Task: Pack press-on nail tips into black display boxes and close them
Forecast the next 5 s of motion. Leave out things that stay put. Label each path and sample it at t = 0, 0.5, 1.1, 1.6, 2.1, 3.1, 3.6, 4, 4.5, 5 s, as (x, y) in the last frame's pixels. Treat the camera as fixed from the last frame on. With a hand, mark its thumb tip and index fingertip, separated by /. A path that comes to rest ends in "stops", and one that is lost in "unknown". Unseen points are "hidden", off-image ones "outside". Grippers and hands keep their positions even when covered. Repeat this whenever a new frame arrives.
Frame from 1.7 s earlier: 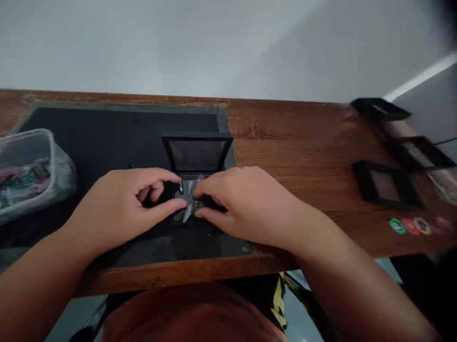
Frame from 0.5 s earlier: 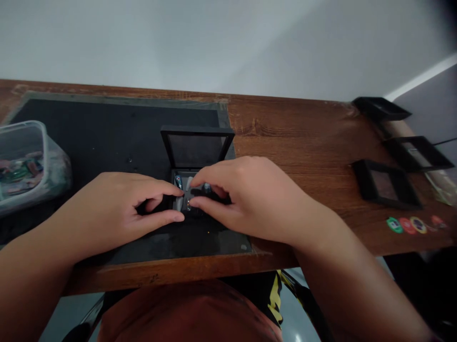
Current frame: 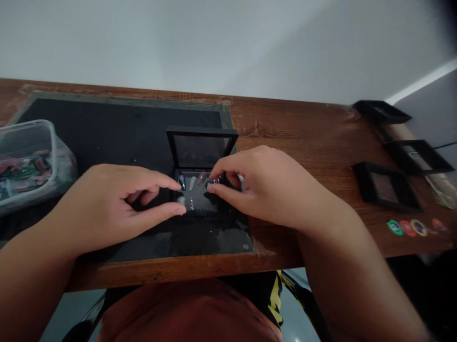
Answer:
maroon nail tip: hidden hidden hidden hidden hidden (183, 202) (182, 205) (185, 205) (189, 233) (186, 229)
right hand: (214, 185)/(212, 184) (208, 182)/(208, 185) (212, 173)/(215, 176) (213, 174)/(212, 172) (204, 184)/(200, 182) (196, 199)/(194, 206) (191, 204)/(195, 213) (193, 194)/(196, 204) (189, 242)/(171, 247) (192, 231)/(182, 238)

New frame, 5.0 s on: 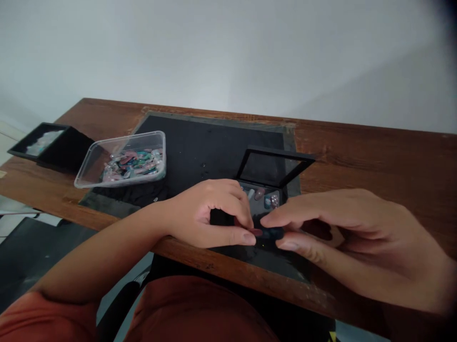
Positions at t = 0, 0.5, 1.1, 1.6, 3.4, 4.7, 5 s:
maroon nail tip: (257, 232) (245, 191) (235, 178) (238, 174) (235, 161) hidden (267, 217)
slim teal nail tip: (273, 233) (269, 258) stops
left hand: (256, 237)/(249, 243) (241, 195)/(242, 200) (234, 184)/(236, 180) (243, 181)/(239, 173) (238, 171)/(233, 162) (248, 209)/(274, 213) (252, 213)/(294, 225)
right hand: (273, 234)/(267, 236) (290, 196)/(287, 201) (285, 203)/(285, 203) (291, 187)/(293, 193) unknown

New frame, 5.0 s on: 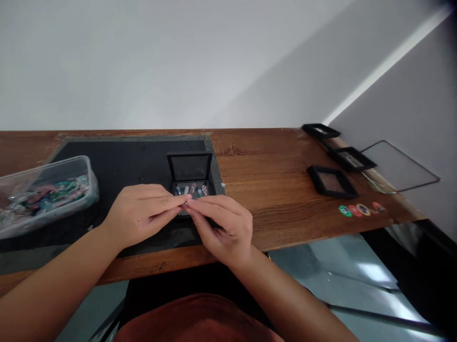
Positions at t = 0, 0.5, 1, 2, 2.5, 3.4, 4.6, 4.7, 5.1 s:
maroon nail tip: (187, 201) (204, 200) (194, 210) (193, 206) (211, 190) (190, 207) (191, 208) hidden hidden
green patterned nail tip: hidden hidden hidden hidden (173, 186) (174, 195) stops
left hand: (180, 204)/(202, 199) (176, 193)/(182, 182) (160, 183)/(170, 180) (162, 184)/(170, 182) (170, 189)/(169, 191) (172, 192)/(173, 201) (167, 195)/(171, 197) (164, 197)/(169, 200) (162, 195)/(166, 198)
right hand: (190, 209)/(182, 207) (207, 202)/(201, 202) (199, 204)/(196, 210) (194, 207)/(193, 210) (212, 193)/(209, 193) (194, 203)/(194, 208) (199, 202)/(188, 210) (194, 201)/(185, 206) (189, 205)/(186, 208)

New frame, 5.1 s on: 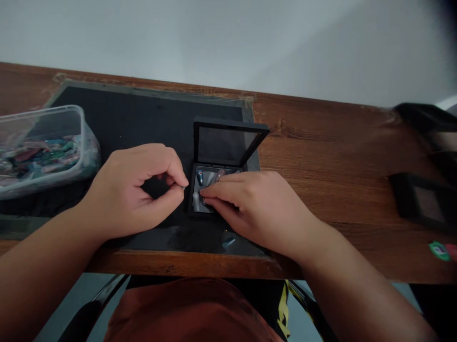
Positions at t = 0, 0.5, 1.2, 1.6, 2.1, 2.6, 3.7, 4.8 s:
green patterned nail tip: (190, 190) (193, 186) (198, 201) (222, 187) (225, 204) stops
left hand: (175, 181)/(180, 187) (187, 186)/(186, 197) (196, 194)/(188, 213) (190, 198)/(199, 187) (194, 200)/(194, 193) (191, 200)/(194, 194) (36, 113)/outside outside
right hand: (209, 197)/(204, 199) (212, 194)/(207, 190) (193, 221)/(193, 203) (224, 196)/(217, 195) (230, 207)/(240, 217) (232, 203)/(231, 210) (237, 202)/(267, 220) (231, 193)/(262, 211)

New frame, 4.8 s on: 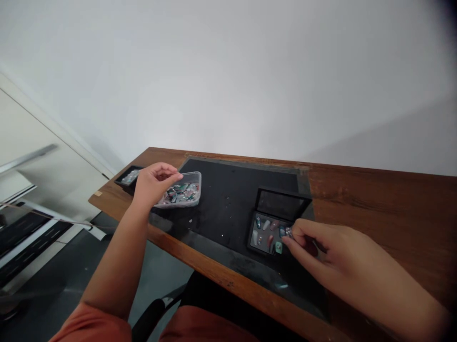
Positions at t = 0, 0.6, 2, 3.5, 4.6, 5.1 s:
iridescent blue-green nail tip: hidden (275, 203) (280, 228) (295, 248) (290, 248) (292, 249)
glossy pink nail tip: hidden hidden hidden (275, 221) (263, 207) hidden
left hand: (182, 173)/(176, 172) (271, 200)/(267, 183) (284, 219)/(271, 211) (277, 208)/(274, 209) (258, 193)/(260, 191) unknown
right hand: (285, 236)/(312, 257) (291, 226)/(304, 238) (277, 234)/(278, 223) (294, 257)/(294, 243) (287, 244)/(292, 244) (289, 231)/(291, 235)

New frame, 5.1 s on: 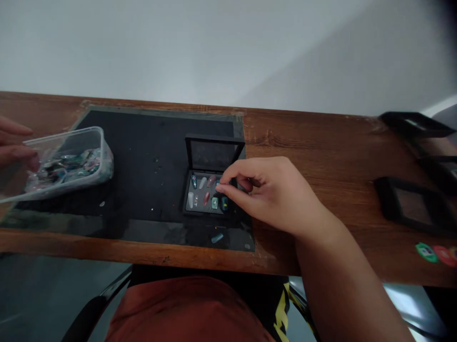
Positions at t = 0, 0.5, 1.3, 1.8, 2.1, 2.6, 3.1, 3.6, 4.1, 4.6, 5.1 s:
dark rhinestone nail tip: (196, 201) (196, 201) (199, 200) (201, 199) (200, 200) (200, 201) (202, 204) (202, 202) (201, 201) (201, 202) (205, 197)
right hand: (221, 186)/(223, 189) (228, 164)/(243, 173) (204, 200)/(207, 196) (209, 199)/(206, 202) (210, 198)/(204, 204) (211, 202)/(208, 205) (212, 201)/(211, 208) (210, 202)/(206, 201) (207, 203)/(203, 201) (207, 202)/(203, 204) (216, 194)/(209, 199)

